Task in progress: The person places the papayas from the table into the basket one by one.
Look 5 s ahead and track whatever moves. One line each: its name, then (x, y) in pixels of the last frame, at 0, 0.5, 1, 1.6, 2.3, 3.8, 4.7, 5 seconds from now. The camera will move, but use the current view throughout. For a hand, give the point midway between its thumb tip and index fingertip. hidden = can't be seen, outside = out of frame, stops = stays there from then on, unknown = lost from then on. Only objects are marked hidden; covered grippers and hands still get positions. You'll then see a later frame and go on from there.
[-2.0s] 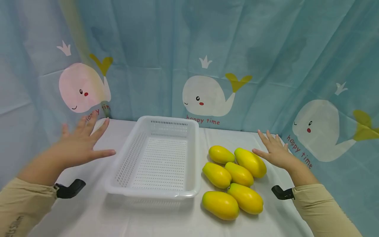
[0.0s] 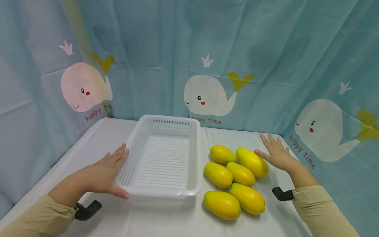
large yellow papaya: (253, 163) (253, 163) (253, 163) (253, 163) (253, 163) (253, 159) (255, 158) (257, 154)

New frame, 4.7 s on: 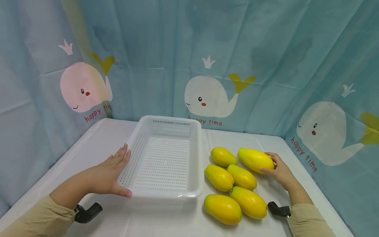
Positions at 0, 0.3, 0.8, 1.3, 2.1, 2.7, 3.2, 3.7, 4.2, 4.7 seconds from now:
large yellow papaya: (256, 161) (258, 157) (260, 150) (257, 139) (239, 129) (212, 127) (187, 137) (171, 146) (159, 179) (159, 179)
right hand: (260, 160) (263, 157) (264, 150) (263, 140) (244, 129) (218, 126) (193, 135) (177, 143) (171, 153) (176, 151)

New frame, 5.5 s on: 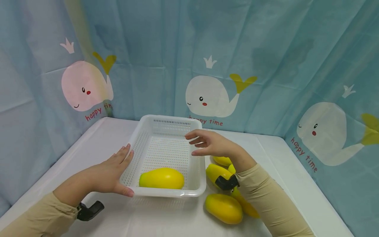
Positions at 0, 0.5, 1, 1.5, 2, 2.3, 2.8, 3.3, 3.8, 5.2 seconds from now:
right hand: (184, 147) (195, 141) (209, 137) (225, 139) (242, 142) (249, 146) (251, 161) (246, 174) (246, 175) (240, 173)

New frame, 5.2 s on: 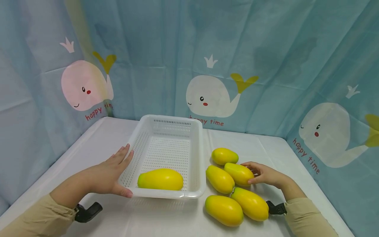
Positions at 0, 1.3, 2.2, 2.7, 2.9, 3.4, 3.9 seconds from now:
yellow papaya: (239, 174) (243, 174) (247, 161) (245, 153) (241, 149) (228, 143) (209, 137)
right hand: (241, 175) (243, 173) (249, 163) (247, 154) (243, 150) (229, 144) (211, 138)

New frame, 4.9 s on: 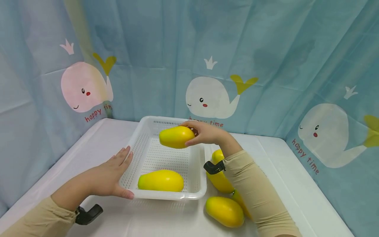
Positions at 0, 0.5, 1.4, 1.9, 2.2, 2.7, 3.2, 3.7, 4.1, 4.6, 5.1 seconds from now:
yellow papaya: (177, 137) (173, 141) (170, 146) stops
right hand: (177, 138) (172, 142) (174, 143) (178, 140) (183, 140) (199, 139) (214, 139) (226, 143) (238, 150) (250, 169) (252, 188)

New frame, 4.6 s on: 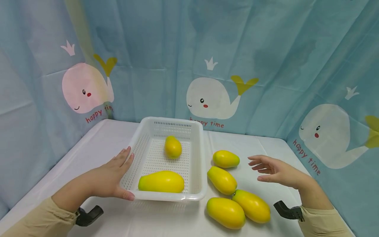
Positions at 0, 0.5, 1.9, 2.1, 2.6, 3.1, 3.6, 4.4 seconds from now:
yellow papaya: (252, 206) (252, 206) (252, 193) (253, 188) (252, 183) (251, 181) (251, 180) (257, 174)
right hand: (251, 169) (253, 189) (252, 192) (252, 188) (250, 184) (252, 181) (251, 181) (258, 175)

